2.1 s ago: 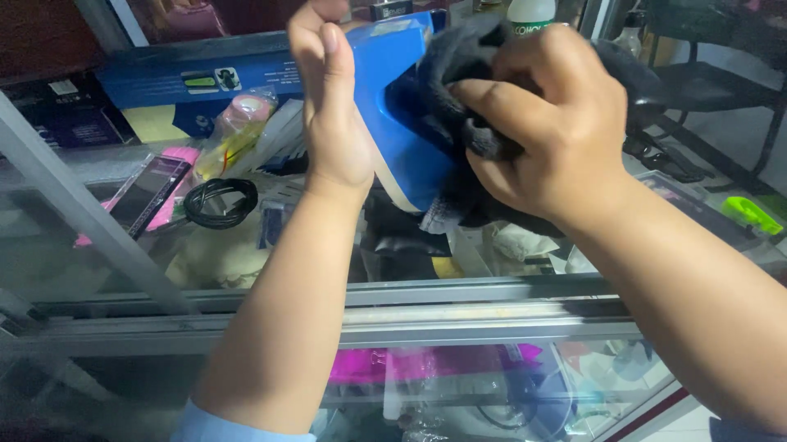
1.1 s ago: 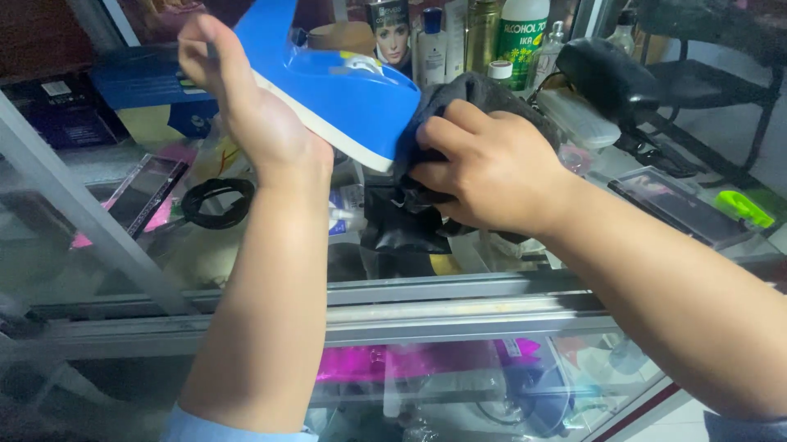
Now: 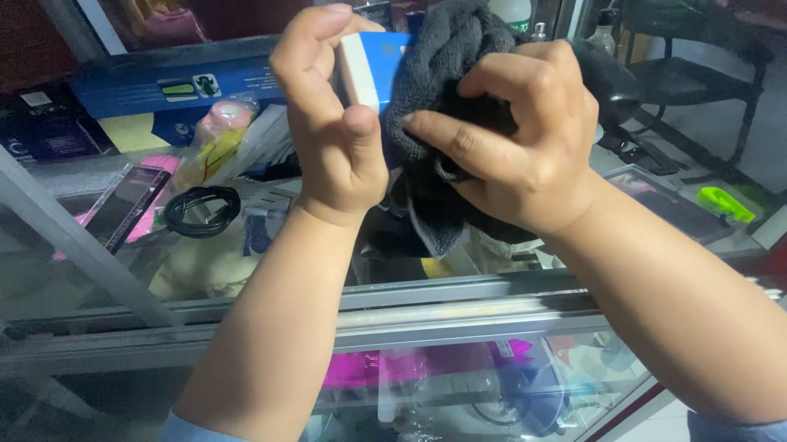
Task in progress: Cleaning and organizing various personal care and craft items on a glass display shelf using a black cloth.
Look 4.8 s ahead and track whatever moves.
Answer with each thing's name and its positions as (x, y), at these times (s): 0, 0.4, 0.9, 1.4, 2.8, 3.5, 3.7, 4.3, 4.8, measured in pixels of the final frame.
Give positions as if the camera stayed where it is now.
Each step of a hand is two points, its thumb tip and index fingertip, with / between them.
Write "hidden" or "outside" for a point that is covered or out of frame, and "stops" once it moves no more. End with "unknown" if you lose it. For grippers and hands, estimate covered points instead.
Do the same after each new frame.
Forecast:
blue tape dispenser: (375, 71) (385, 71) (387, 80) (355, 111) (316, 75) (343, 62) (343, 69) (385, 140) (435, 183)
black cloth: (445, 117) (451, 125) (465, 155) (493, 188) (442, 199) (429, 152) (426, 158) (444, 199) (540, 127)
left hand: (363, 125)/(326, 12) (398, 150)/(356, 26) (406, 96)/(363, 33) (229, 32)/outside (195, 48)/(250, 5) (298, 35)/(315, 25) (299, 43)/(326, 29) (403, 82)/(432, 92) (461, 149)/(467, 143)
right hand: (441, 147)/(415, 119) (435, 147)/(417, 115) (478, 102)/(463, 59) (474, 126)/(455, 110) (409, 193)/(421, 65) (416, 159)/(415, 68) (410, 174)/(387, 110) (424, 151)/(437, 107) (519, 60)/(530, 23)

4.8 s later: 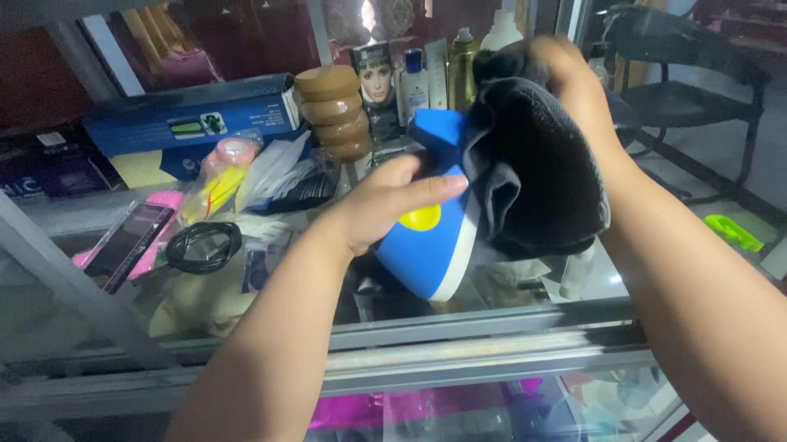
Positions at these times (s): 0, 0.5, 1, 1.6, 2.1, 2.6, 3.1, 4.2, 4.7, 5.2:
blue tape dispenser: (433, 215) (429, 161) (441, 175) (467, 189) (476, 206) (461, 187) (448, 191) (440, 185) (428, 174) (428, 171)
black cloth: (531, 160) (541, 182) (553, 221) stops
left hand: (455, 183)/(463, 176) (471, 171)/(441, 140) (483, 188)/(442, 126) (482, 256)/(468, 122) (480, 272)/(482, 142) (454, 241)/(444, 109) (455, 261)/(434, 113) (438, 246)/(452, 122) (449, 247)/(464, 123) (449, 243)/(461, 111)
right hand: (508, 99)/(516, 66) (540, 90)/(581, 7) (455, 158)/(440, 78) (502, 136)/(467, 140) (485, 154)/(478, 159) (491, 149)/(488, 115) (496, 217)/(449, 148) (482, 174)/(458, 146) (420, 221)/(448, 187) (429, 203)/(456, 180)

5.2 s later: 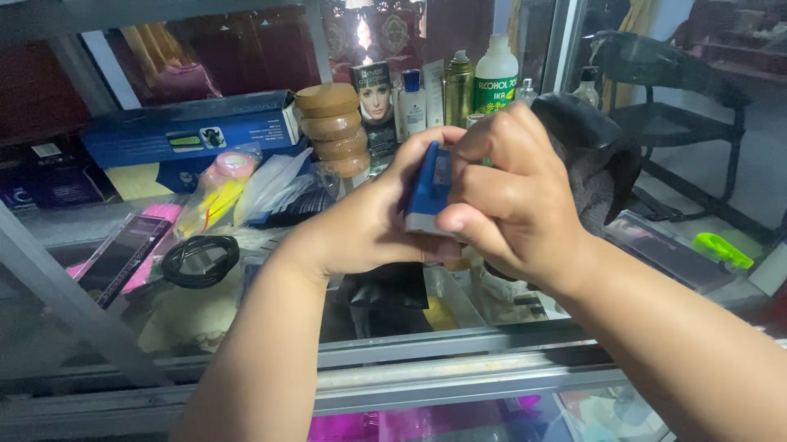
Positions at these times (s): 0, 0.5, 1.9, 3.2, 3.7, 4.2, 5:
blue tape dispenser: (430, 190) (435, 177) (429, 172) (436, 181) (433, 185) (434, 199) (448, 209)
left hand: (450, 260)/(462, 133) (458, 250)/(467, 126) (462, 249)/(464, 117) (469, 247)/(460, 116) (472, 262)/(473, 113) (473, 274)/(483, 122) (484, 291)/(504, 126)
right hand: (433, 223)/(457, 199) (450, 215)/(453, 200) (451, 211)/(471, 205) (476, 220)/(460, 198) (500, 239)/(470, 216) (510, 260)/(455, 234) (506, 276)/(494, 234)

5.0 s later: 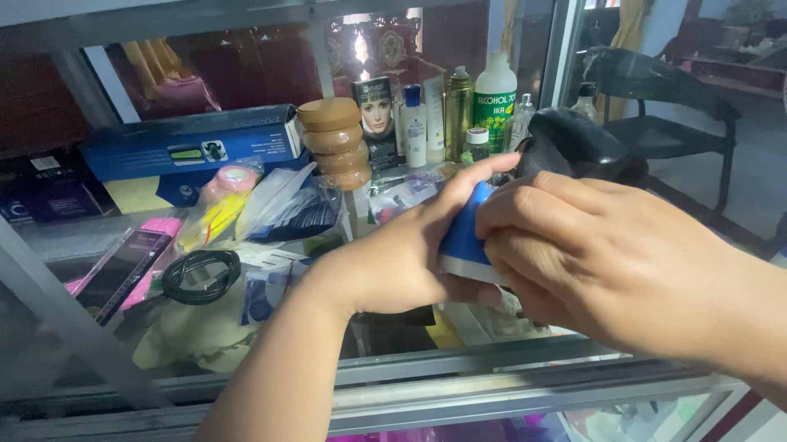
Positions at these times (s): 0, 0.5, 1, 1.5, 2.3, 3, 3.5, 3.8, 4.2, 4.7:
blue tape dispenser: (467, 236) (469, 232) (462, 214) (435, 209) (207, 110) (127, 222) (161, 232) stops
black cloth: (539, 160) (539, 160) (539, 160) (539, 160) (539, 160) (539, 160) (539, 160) (552, 253) (546, 257) (542, 256)
clear bag of blue eye pad sachets: (289, 206) (289, 206) (289, 206) (289, 206) (289, 206) (289, 206) (289, 206) (289, 206) (289, 206) (318, 194)
left hand: (497, 312)/(515, 151) (480, 304)/(495, 152) (484, 279)/(479, 146) (464, 217)/(452, 138) (205, 134)/(114, 86) (179, 222)/(114, 158) (222, 197)/(189, 149) (312, 221)/(283, 194) (331, 242)/(321, 193) (298, 215)/(298, 210)
right hand: (519, 297)/(507, 256) (518, 275)/(511, 245) (516, 192)/(525, 170) (480, 170)/(493, 167) (477, 191)/(481, 157) (472, 200)/(480, 172) (474, 206)/(481, 179) (510, 232)/(526, 171) (513, 249)/(512, 194) (510, 244)/(510, 197)

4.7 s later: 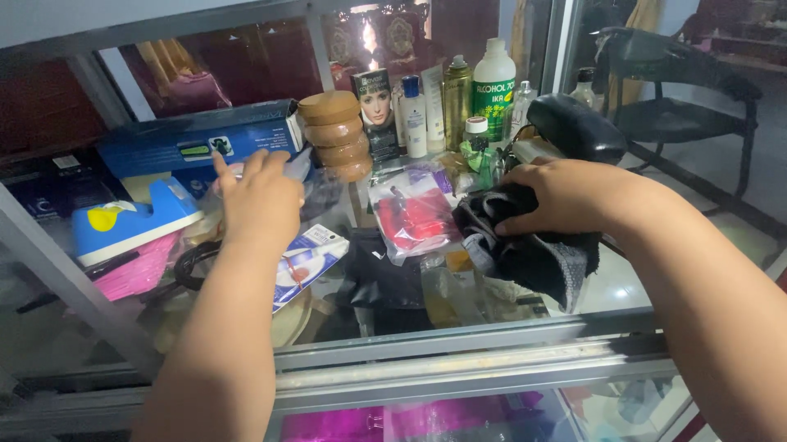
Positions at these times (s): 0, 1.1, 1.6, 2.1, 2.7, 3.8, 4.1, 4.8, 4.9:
clear bag of blue eye pad sachets: (307, 187) (406, 200) (427, 133) (373, 145) (406, 177) (412, 191) (417, 201) (412, 216) (412, 216)
left hand: (293, 208)/(294, 203) (355, 153)/(358, 153) (364, 161)/(341, 140) (399, 217)/(415, 205) (374, 196)/(394, 175) (386, 183)/(372, 148) (396, 193)/(378, 149) (358, 194)/(366, 190) (357, 192)/(368, 190)
right hand: (502, 232)/(504, 185) (440, 217)/(438, 186) (468, 162)/(468, 134) (421, 256)/(406, 176) (475, 163)/(464, 131) (453, 199)/(443, 170) (483, 159)/(469, 119) (498, 186)/(467, 189) (496, 188)/(466, 191)

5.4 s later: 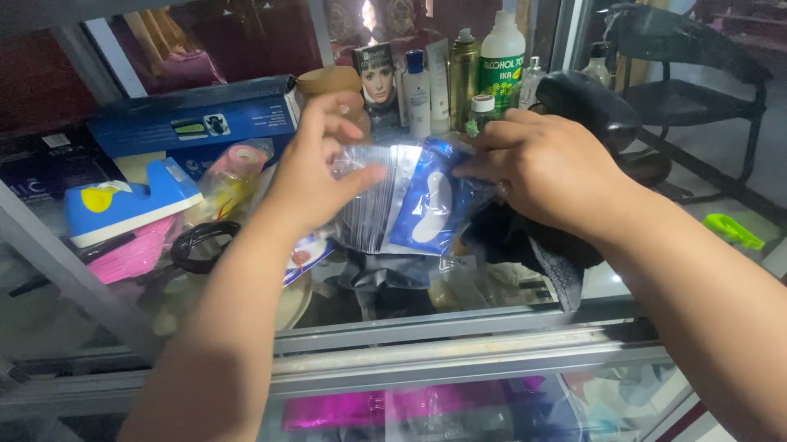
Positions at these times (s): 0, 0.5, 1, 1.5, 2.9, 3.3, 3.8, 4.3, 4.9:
clear bag of blue eye pad sachets: (406, 199) (292, 106) (244, 165) (241, 169) (212, 185) stops
clear zip bag of small white items: (289, 187) (289, 187) (289, 187) (289, 187) (407, 182) (419, 188) (420, 199) (412, 200) (405, 202)
left hand: (378, 171)/(357, 124) (273, 125)/(249, 98) (232, 157)/(237, 139) (222, 202)/(196, 167) (370, 149)/(367, 136) (405, 160)/(389, 147) (425, 175)/(412, 161) (420, 188)/(407, 169) (422, 186)/(410, 172)
right hand: (498, 185)/(462, 173) (492, 138)/(483, 85) (482, 157)/(461, 132) (478, 162)/(462, 137) (457, 193)/(459, 135) (489, 139)/(507, 135) (463, 184)/(480, 167) (461, 182)/(474, 164) (457, 195)/(469, 176)

